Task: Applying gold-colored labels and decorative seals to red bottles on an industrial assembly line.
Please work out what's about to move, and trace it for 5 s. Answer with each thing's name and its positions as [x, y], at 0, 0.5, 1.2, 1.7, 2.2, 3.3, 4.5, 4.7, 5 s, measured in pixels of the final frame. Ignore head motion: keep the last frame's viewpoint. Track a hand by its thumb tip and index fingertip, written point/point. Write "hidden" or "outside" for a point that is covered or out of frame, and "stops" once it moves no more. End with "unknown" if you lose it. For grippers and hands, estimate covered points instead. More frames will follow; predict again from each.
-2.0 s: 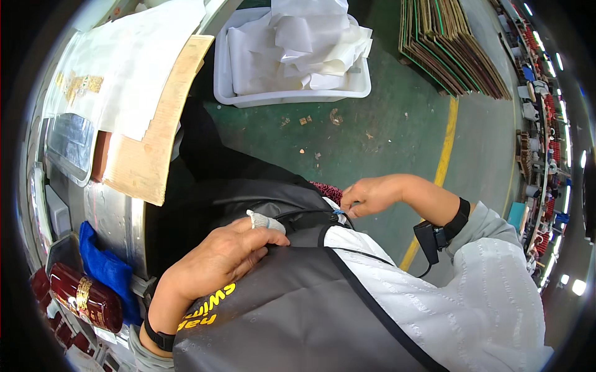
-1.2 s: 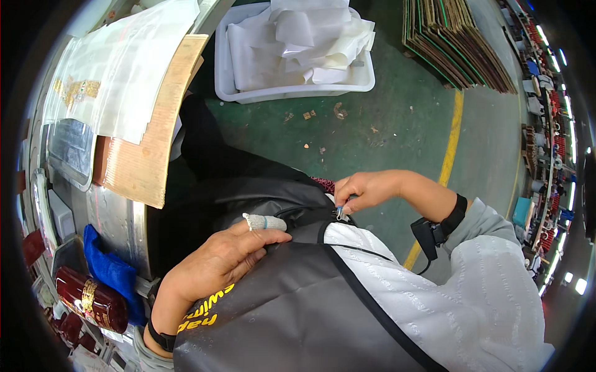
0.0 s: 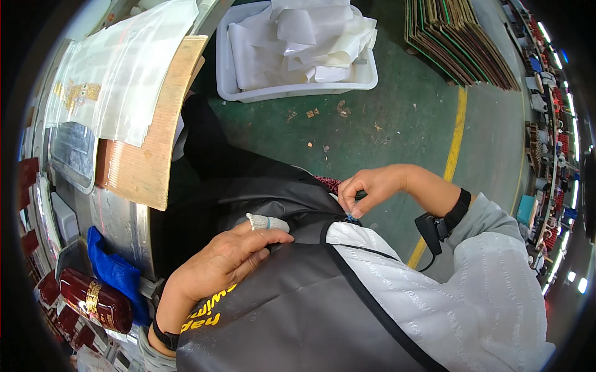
green scraper card: hidden hidden hidden [91, 160] [94, 259] [105, 295] [136, 317] [142, 318] [116, 301]
right hand: [356, 221]/[359, 210] [354, 225]/[347, 218] [299, 145]/[293, 135] [100, 170]/[71, 159] [89, 265]/[83, 251] [116, 300]/[103, 300] [144, 307]/[127, 324] [142, 301]/[124, 319] [124, 303]/[109, 301]

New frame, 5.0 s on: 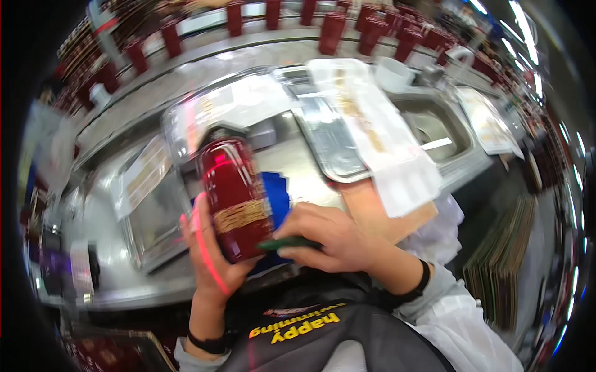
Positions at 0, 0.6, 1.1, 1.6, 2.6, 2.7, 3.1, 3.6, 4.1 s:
red bottle with gold labels: [235, 197] [229, 200] [222, 206] [198, 225] [299, 174] stops
green scraper card: [289, 245] [349, 195] hidden hidden [486, 116] hidden hidden hidden hidden
gold-striped decal sheet: hidden [417, 135] [417, 135] [418, 138] [488, 152] [485, 156] [419, 134] [324, 104] [426, 147]
left hand: [267, 251]/[206, 199] [252, 261]/[193, 201] [238, 257]/[192, 207] [211, 275]/[183, 235] [402, 146]/[416, 90] [427, 128]/[438, 78] [403, 95]/[400, 84] [324, 56]/[326, 59] [349, 118]/[353, 128]
right hand: [290, 254]/[284, 236] [353, 179]/[347, 166] [445, 138]/[437, 134] [427, 152]/[423, 146] [489, 119]/[475, 107] [488, 122]/[473, 108] [453, 137]/[445, 125] [422, 157]/[423, 153] [432, 149]/[425, 148]

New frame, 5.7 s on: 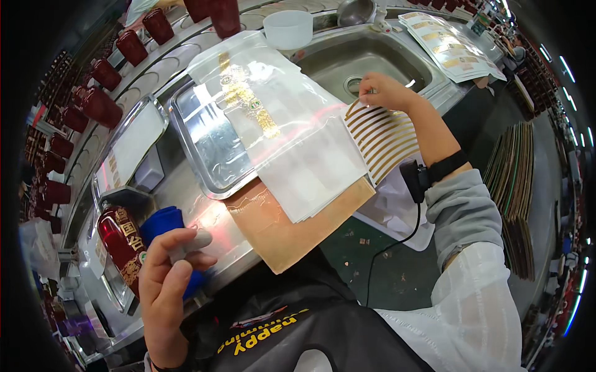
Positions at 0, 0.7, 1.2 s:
red bottle with gold labels: [124, 246] [127, 259] [132, 254]
gold-striped decal sheet: [384, 138] [259, 207] [259, 207]
left hand: [185, 262]/[192, 232] [166, 295]/[125, 279] [173, 286]/[120, 264]
right hand: [361, 103]/[365, 103] [387, 57]/[387, 60] [242, 181]/[248, 175]

